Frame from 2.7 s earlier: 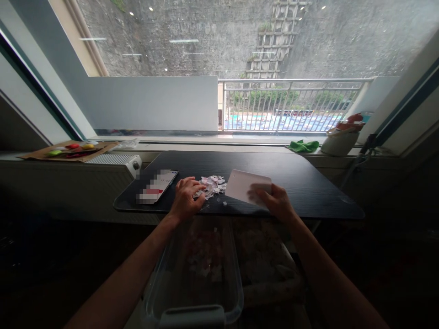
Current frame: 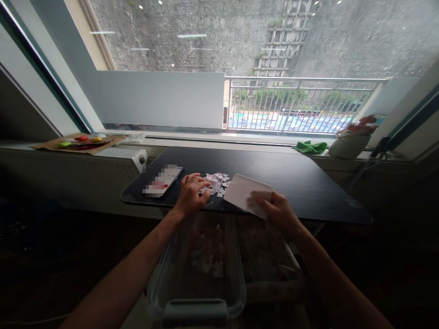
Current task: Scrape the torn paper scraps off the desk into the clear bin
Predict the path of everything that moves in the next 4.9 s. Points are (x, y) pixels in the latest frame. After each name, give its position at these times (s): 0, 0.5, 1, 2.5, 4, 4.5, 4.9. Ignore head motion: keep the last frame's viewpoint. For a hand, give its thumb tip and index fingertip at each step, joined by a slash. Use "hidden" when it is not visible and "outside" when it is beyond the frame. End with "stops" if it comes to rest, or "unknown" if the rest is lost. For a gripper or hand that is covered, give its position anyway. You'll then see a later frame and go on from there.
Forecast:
white plastic scraper card: (248, 196) (240, 198) (239, 201) (287, 199) (277, 199) (237, 195) (235, 197)
right hand: (252, 199)/(251, 196) (246, 200)/(245, 198) (245, 202)/(243, 199) (295, 201)/(294, 205) (282, 200)/(283, 196) (243, 195)/(245, 193) (241, 198)/(244, 196)

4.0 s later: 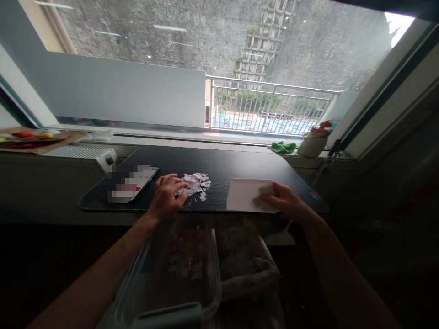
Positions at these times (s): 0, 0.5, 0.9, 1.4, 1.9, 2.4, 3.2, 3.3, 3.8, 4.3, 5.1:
white plastic scraper card: (252, 196) (215, 195) (212, 197) (229, 185) (226, 184) (224, 183) (224, 180) (218, 181) (243, 188) (242, 186) (236, 180)
right hand: (256, 197)/(257, 193) (220, 194)/(223, 192) (218, 197)/(222, 195) (230, 188)/(234, 185) (234, 186)/(234, 183) (231, 187)/(232, 184) (228, 183)/(229, 180) (226, 184)/(226, 181) (249, 189)/(251, 186) (244, 188)/(247, 186) (242, 183)/(245, 174)

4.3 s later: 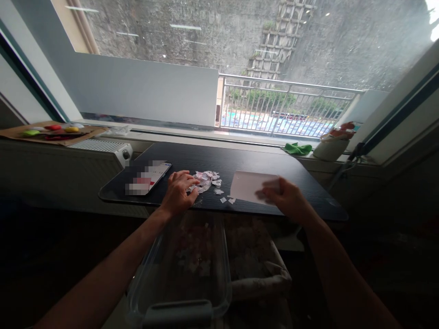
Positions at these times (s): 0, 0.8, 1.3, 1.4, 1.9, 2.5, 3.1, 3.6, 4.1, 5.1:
white plastic scraper card: (254, 187) (247, 181) (245, 189) (246, 191) (259, 196) (240, 188) (242, 188) (241, 191) (242, 189) (253, 191)
left hand: (196, 189)/(200, 186) (196, 189)/(199, 185) (195, 188)/(198, 185) (195, 188)/(198, 185) (196, 188)/(198, 185) (195, 190)/(200, 186) (204, 201)/(211, 199) stops
right hand: (256, 190)/(259, 188) (253, 185)/(257, 175) (251, 193)/(251, 182) (252, 195)/(251, 184) (267, 200)/(268, 188) (246, 189)/(252, 180) (250, 192)/(253, 183) (250, 194)/(253, 185) (250, 193)/(253, 182) (261, 195)/(263, 183)

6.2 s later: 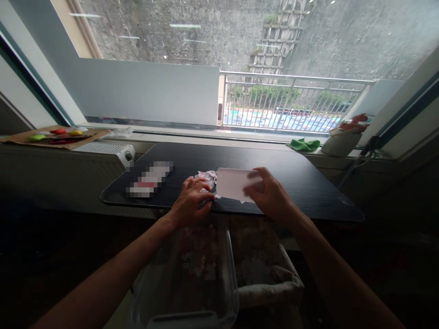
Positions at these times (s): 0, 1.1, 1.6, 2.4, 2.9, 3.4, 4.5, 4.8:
white plastic scraper card: (239, 185) (257, 190) (251, 186) (239, 190) (241, 186) (238, 190) (233, 194) (271, 190)
left hand: (210, 202)/(214, 201) (210, 203)/(217, 201) (210, 203)/(217, 201) (205, 194)/(210, 192) (202, 191)/(208, 191) (203, 192)/(208, 191) (202, 192)/(208, 191) (206, 195)/(212, 194)
right hand: (251, 190)/(249, 177) (266, 193)/(266, 180) (261, 191)/(261, 178) (247, 192)/(248, 180) (248, 191)/(251, 181) (244, 193)/(248, 184) (243, 196)/(246, 186) (278, 193)/(284, 180)

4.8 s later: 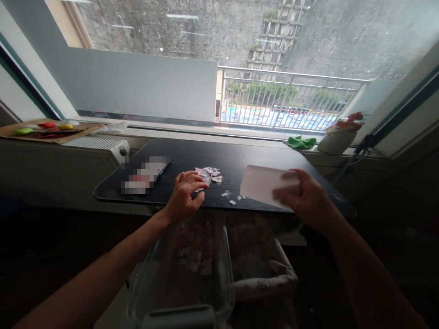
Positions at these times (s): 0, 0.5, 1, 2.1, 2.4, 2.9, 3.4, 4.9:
white plastic scraper card: (268, 186) (266, 188) (242, 174) (257, 184) (259, 190) (259, 193) (262, 192) (250, 190)
left hand: (202, 192)/(208, 190) (222, 206)/(231, 201) (217, 209)/(227, 202) (205, 187)/(208, 177) (205, 187)/(208, 177) (205, 188)/(208, 176) (204, 188)/(209, 176) (201, 184)/(205, 175)
right hand: (275, 190)/(280, 177) (273, 193)/(275, 179) (252, 179)/(250, 167) (262, 188)/(266, 178) (264, 193)/(265, 183) (266, 195)/(267, 187) (270, 194)/(271, 186) (256, 194)/(259, 184)

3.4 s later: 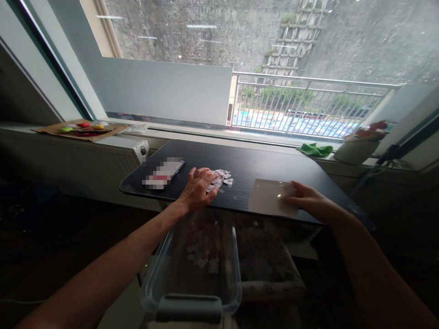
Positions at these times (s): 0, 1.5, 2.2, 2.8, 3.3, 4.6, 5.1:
white plastic scraper card: (273, 197) (260, 194) (236, 194) (242, 196) (238, 177) (255, 181) (259, 183)
pile of torn paper scraps: (219, 180) (219, 180) (214, 180) (216, 180) (210, 180) (219, 180) (219, 179)
left hand: (216, 189)/(221, 178) (213, 185)/(217, 177) (212, 184)/(216, 176) (209, 180)/(214, 175) (204, 192)/(207, 193) (220, 202)/(225, 199) (220, 203)/(224, 200)
right hand: (281, 200)/(282, 192) (267, 198)/(270, 189) (245, 197)/(247, 187) (251, 198)/(254, 189) (245, 181)/(248, 173) (263, 187)/(265, 178) (267, 188)/(269, 179)

